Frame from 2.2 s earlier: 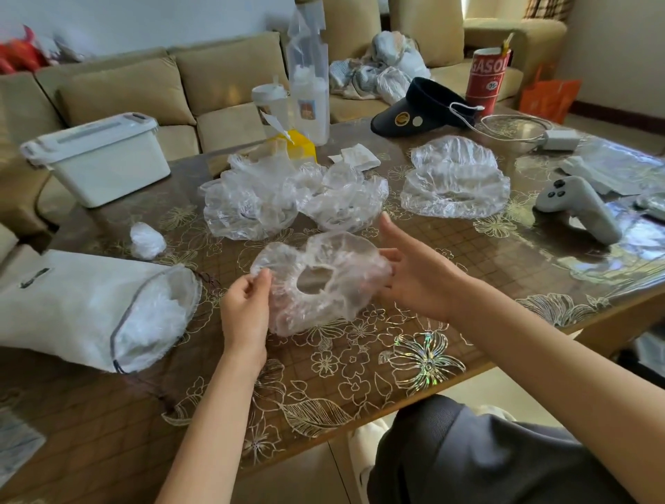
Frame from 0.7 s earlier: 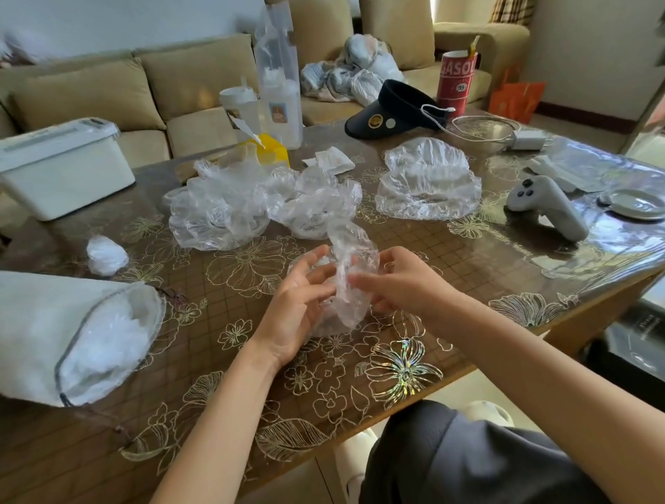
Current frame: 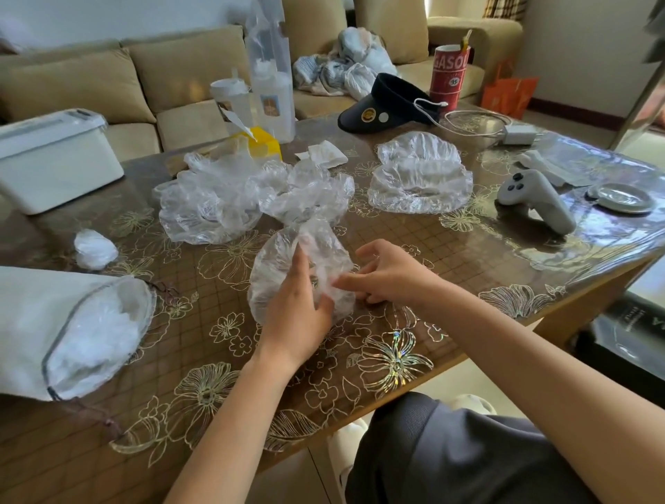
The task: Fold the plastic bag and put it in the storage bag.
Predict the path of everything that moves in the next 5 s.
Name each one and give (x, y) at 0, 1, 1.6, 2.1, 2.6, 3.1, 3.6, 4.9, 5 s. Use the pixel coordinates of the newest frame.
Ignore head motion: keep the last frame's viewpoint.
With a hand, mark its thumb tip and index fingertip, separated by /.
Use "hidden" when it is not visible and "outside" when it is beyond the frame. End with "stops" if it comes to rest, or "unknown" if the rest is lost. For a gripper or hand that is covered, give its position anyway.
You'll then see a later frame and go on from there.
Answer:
clear elastic plastic bag: (301, 272) (322, 275) (322, 290) (321, 292) (325, 292) (310, 282) (313, 283) (292, 297) (290, 298)
left hand: (329, 284)/(301, 233) (273, 250)/(276, 263) (248, 268)/(252, 304) (313, 279)/(298, 249) (286, 279)/(275, 259) (286, 306)/(295, 305) (268, 310)/(284, 300) (243, 291)/(242, 264) (267, 285)/(272, 256)
right hand: (326, 281)/(351, 253) (358, 234)/(366, 250) (365, 247)/(381, 268) (332, 278)/(332, 244) (364, 272)/(366, 238) (350, 311)/(350, 293) (365, 295)/(354, 288) (269, 323)/(278, 270) (276, 326)/(282, 272)

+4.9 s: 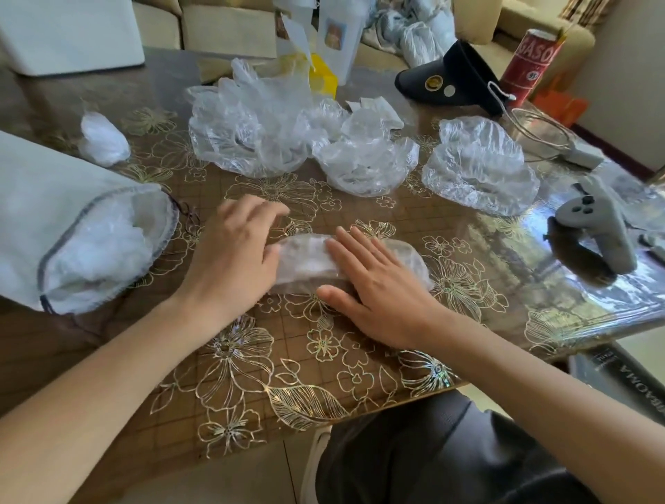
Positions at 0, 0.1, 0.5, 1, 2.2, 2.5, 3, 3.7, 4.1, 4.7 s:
clear elastic plastic bag: (338, 263) (335, 264) (342, 267) (348, 264) (327, 287) (317, 286) (287, 251) (315, 235) (324, 245) (325, 262)
left hand: (280, 240)/(286, 210) (316, 243)/(325, 211) (316, 285)/(317, 227) (315, 264)/(295, 259) (294, 235)/(298, 220) (309, 214)/(340, 237) (304, 235)/(317, 233) (314, 261)/(312, 240) (307, 263)/(322, 240) (282, 253)/(296, 261)
right hand: (312, 286)/(324, 229) (316, 292)/(326, 232) (353, 294)/(363, 233) (368, 229)/(369, 203) (337, 247)/(321, 238) (347, 240)/(316, 238) (305, 300)/(269, 258) (305, 258)/(329, 273) (322, 267)/(313, 235) (356, 210)/(341, 203)

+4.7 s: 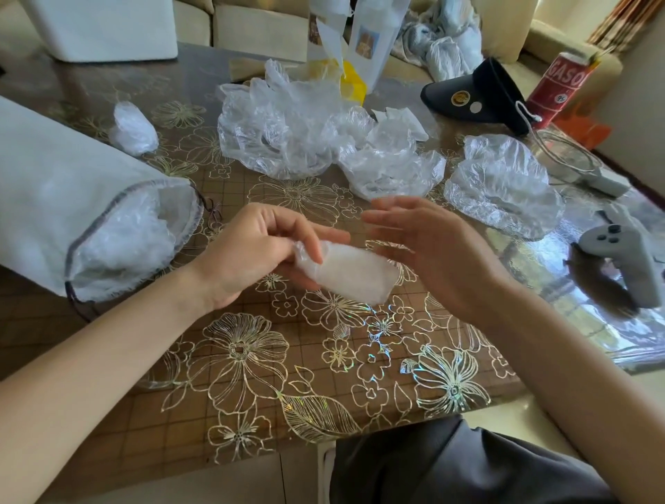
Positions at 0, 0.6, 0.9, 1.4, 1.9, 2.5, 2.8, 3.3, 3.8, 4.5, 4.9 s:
clear elastic plastic bag: (348, 271) (301, 235) (189, 237) hidden hidden hidden hidden hidden hidden hidden hidden
clear elastic plastic bag: (393, 169) (393, 169) (393, 169) (393, 169) (393, 169) (393, 169) (392, 170) (459, 218) (377, 239) (378, 245) (384, 299)
white drawstring storage bag: (79, 205) (79, 205) (79, 205) (30, 219) (53, 199) (74, 193) stops
left hand: (303, 257)/(321, 268) (160, 187)/(147, 132) (90, 227)/(87, 173) (74, 207)/(102, 162) (150, 256)/(129, 192) (331, 205)/(324, 179) (317, 199)/(320, 184) (379, 191)/(359, 183) (338, 195)/(339, 208) (363, 196)/(358, 232) (393, 263)/(394, 220)
right hand: (383, 221)/(368, 213) (303, 245)/(306, 234) (186, 232)/(190, 233) (98, 271)/(113, 287) (192, 232)/(175, 238) (406, 223)/(415, 193) (396, 189)/(407, 182) (485, 177)/(493, 157) (430, 215)/(440, 198) (419, 236)/(409, 228) (377, 232)/(377, 265)

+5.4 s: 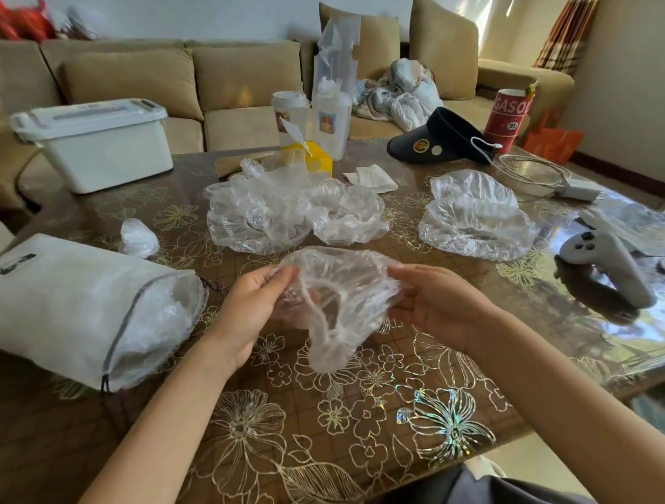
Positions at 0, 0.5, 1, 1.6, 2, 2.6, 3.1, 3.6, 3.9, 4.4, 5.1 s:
clear elastic plastic bag: (337, 300) (338, 284) (354, 315) (338, 296) (347, 300) (359, 312) (365, 312) (378, 348) (372, 350) (374, 351) (355, 325)
left hand: (298, 267)/(309, 281) (274, 262)/(294, 280) (328, 279)/(313, 265) (296, 255)/(290, 262) (304, 265)/(286, 267) (375, 351)/(366, 293) (274, 319)/(309, 321) (363, 325)/(369, 279) (374, 376)/(340, 290) (335, 312)/(323, 301) (325, 396)/(336, 311)
right hand: (382, 271)/(368, 277) (374, 285)/(371, 284) (386, 266)/(404, 262) (396, 242)/(382, 257) (392, 287)/(392, 276) (357, 330)/(370, 288) (409, 321)/(412, 318) (363, 321)/(356, 283) (365, 354)/(367, 292) (420, 318)/(431, 298) (401, 363)/(378, 328)

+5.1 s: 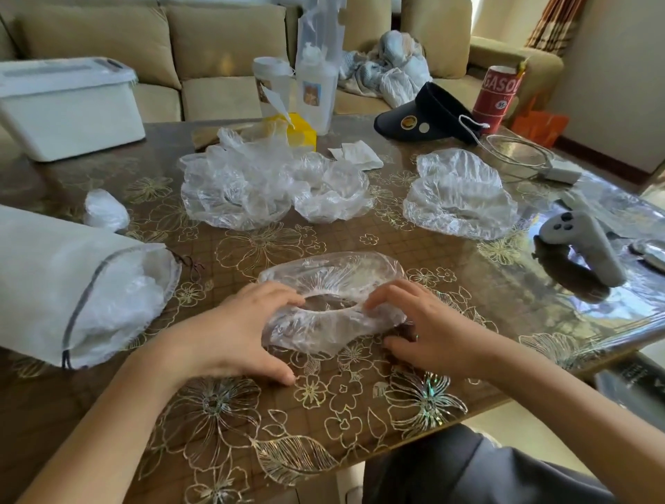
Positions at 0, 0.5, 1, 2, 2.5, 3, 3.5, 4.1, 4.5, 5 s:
clear elastic plastic bag: (332, 301) (318, 273) (318, 255) (332, 391) (329, 347) (332, 332) (315, 306) (314, 280) (329, 281) (338, 292)
left hand: (302, 372)/(315, 288) (266, 261)/(260, 281) (274, 244)/(282, 246) (281, 310)/(312, 285) (328, 292)/(333, 285) (314, 256)/(347, 284) (316, 278)/(328, 274) (318, 279)/(314, 269) (331, 306)/(337, 273) (331, 306)/(347, 290)
right hand: (378, 340)/(357, 305) (368, 248)/(386, 276) (386, 236)/(375, 209) (301, 298)/(296, 273) (328, 289)/(324, 290) (369, 281)/(338, 282) (351, 307)/(314, 238) (314, 301)/(333, 317) (323, 296)/(343, 304) (345, 305)/(339, 286)

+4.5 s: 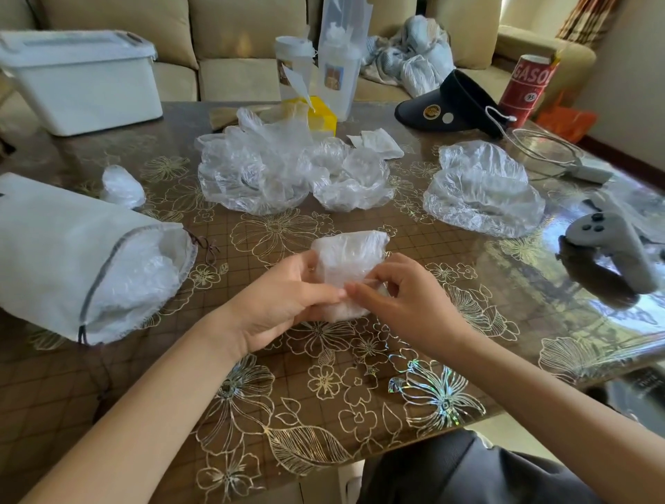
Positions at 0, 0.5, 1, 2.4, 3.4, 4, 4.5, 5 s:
clear elastic plastic bag: (349, 270) (358, 282) (334, 298) (289, 294) (203, 322) (174, 346) hidden hidden
white drawstring storage bag: (78, 259) (78, 259) (78, 259) (78, 259) (78, 259) (45, 283) (50, 281) (35, 296)
left hand: (350, 296)/(357, 263) (350, 296)/(367, 281) (355, 260)/(365, 297) (282, 362)/(285, 311) (98, 263)/(99, 211) (97, 271)/(116, 220) (105, 313)/(130, 264) (135, 317)/(141, 242)
right hand: (342, 285)/(362, 295) (365, 297)/(360, 276) (365, 295)/(346, 304) (301, 294)/(291, 273) (188, 309)/(195, 290) (177, 313)/(185, 313) (158, 276)/(157, 278) (136, 295)/(125, 303)

